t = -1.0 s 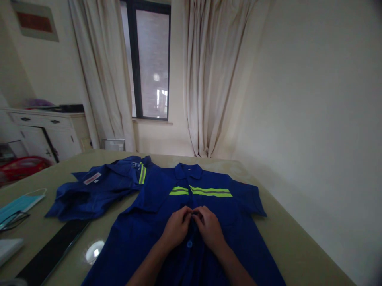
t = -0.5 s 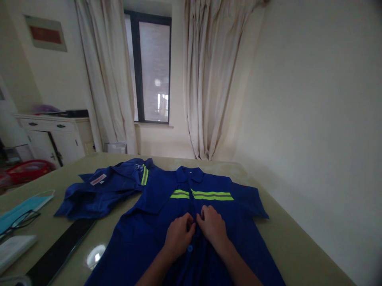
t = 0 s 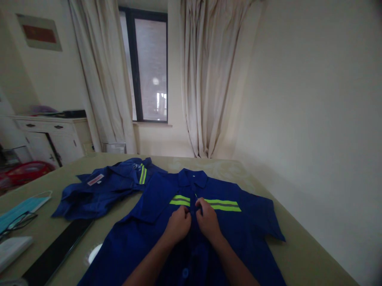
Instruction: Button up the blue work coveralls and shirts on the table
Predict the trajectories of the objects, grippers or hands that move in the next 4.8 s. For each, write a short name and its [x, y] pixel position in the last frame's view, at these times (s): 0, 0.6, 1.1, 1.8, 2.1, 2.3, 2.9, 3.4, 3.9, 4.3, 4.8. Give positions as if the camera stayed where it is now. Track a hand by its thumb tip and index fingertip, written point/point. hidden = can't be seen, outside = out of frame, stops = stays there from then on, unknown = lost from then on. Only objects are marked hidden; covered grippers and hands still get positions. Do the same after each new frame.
blue work shirt with reflective stripes: [191, 237] [192, 232] [190, 233] [191, 231] [191, 230] [191, 231] [191, 234] [190, 232] [188, 229] [190, 226] [191, 230]
left hand: [188, 214]/[190, 215] [190, 203]/[192, 206] [189, 202]/[191, 205] stops
right hand: [201, 212]/[194, 206] [193, 211]/[191, 205] [192, 208]/[192, 211] [194, 207]/[192, 210] [194, 207]/[192, 210] [193, 206]/[191, 209] stops

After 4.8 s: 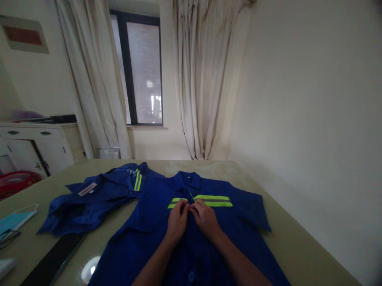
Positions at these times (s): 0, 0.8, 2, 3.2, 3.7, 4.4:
blue work shirt with reflective stripes: [190, 236] [192, 234] [187, 226] [189, 234] [189, 231] [190, 230]
left hand: [188, 205]/[190, 208] [184, 218]/[191, 217] [193, 186]/[190, 189] [184, 191]/[186, 190] [185, 191]/[187, 191] [187, 192]/[189, 193]
right hand: [192, 208]/[190, 211] [202, 200]/[196, 194] [192, 191]/[190, 193] [189, 194]/[187, 196] [189, 193]/[188, 196] [191, 192]/[190, 194]

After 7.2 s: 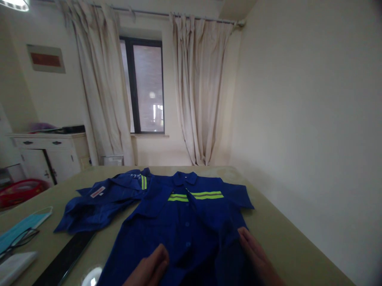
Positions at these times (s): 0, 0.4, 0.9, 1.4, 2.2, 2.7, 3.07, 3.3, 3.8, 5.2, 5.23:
blue work shirt with reflective stripes: [188, 231] [190, 231] [190, 232] [190, 232] [187, 229] [187, 224] [164, 190] [131, 169] [114, 196] stops
left hand: [169, 258]/[168, 270] [191, 258]/[185, 225] [187, 231]/[187, 227] [169, 213]/[167, 207] [189, 220]/[184, 211] [180, 196]/[181, 197] [139, 144]/[140, 147] [117, 138]/[117, 139] [175, 219]/[177, 221] [189, 252]/[194, 239] [189, 252]/[194, 239]
right hand: [241, 236]/[236, 236] [220, 240]/[217, 245] [215, 249]/[212, 234] [212, 244]/[212, 229] [216, 230]/[219, 238] [231, 217]/[233, 226] [235, 217]/[236, 225] [233, 218]/[233, 225] [221, 220]/[224, 228] [191, 252]/[192, 253] [190, 252]/[191, 253]

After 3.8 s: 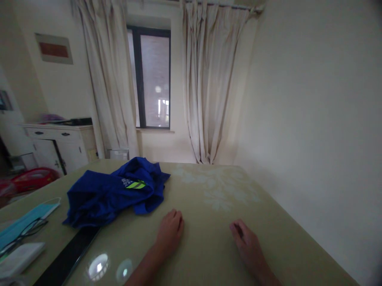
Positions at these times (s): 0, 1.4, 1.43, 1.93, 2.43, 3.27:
left hand: [180, 219]/[182, 221] [194, 254]/[200, 241] [194, 254]/[200, 241] [175, 219]/[179, 209] [145, 208]/[145, 204] unknown
right hand: [230, 224]/[232, 233] [196, 254]/[197, 255] [195, 254]/[196, 255] [196, 245]/[198, 251] [197, 242]/[203, 248] [197, 242]/[202, 248]

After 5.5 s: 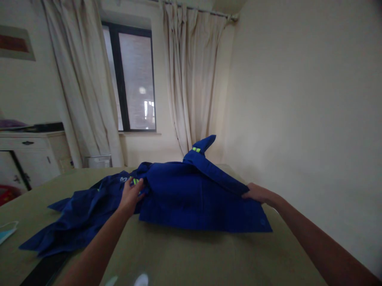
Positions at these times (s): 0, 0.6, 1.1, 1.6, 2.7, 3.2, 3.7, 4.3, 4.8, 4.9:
blue work shirt with reflective stripes: [194, 195] [204, 198] [199, 251] [208, 248] [195, 220] [205, 224] [207, 227] [187, 228] [190, 212] [189, 200]
left hand: [144, 180]/[139, 177] [151, 197]/[146, 202] [131, 231]/[129, 233] [193, 246]/[190, 221] [158, 234]/[155, 221] [163, 229]/[167, 222] [170, 211]/[163, 201] [157, 195]/[156, 183] [182, 248]/[181, 223] [183, 229]/[181, 212]
right hand: [242, 194]/[239, 192] [261, 186]/[255, 189] [251, 209]/[259, 220] [200, 209]/[201, 190] [231, 221]/[232, 212] [240, 206]/[240, 199] [269, 239]/[262, 233] [212, 285]/[203, 225] [198, 247]/[202, 218] [196, 224]/[201, 207]

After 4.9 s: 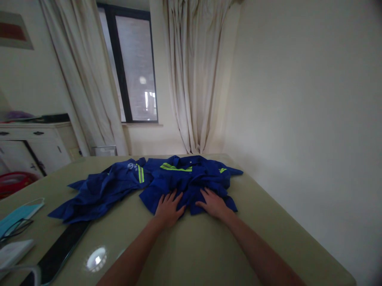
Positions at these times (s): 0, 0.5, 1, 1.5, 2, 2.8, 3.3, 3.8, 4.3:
blue work shirt with reflective stripes: [190, 184] [190, 186] [192, 197] [192, 208] [192, 207] [188, 188] stops
left hand: [184, 207]/[183, 194] [177, 201]/[180, 199] [180, 200]/[184, 201] [186, 225]/[189, 210] [188, 222]/[191, 217] [186, 214]/[192, 205] [185, 203]/[188, 204] [189, 207]/[190, 201] [187, 199]/[187, 201]
right hand: [196, 204]/[201, 191] [197, 195]/[197, 201] [218, 187]/[213, 188] [189, 221]/[200, 221] [197, 216]/[198, 214] [197, 212]/[193, 207] [194, 197]/[196, 202] [198, 196]/[197, 193] [194, 198]/[192, 196]

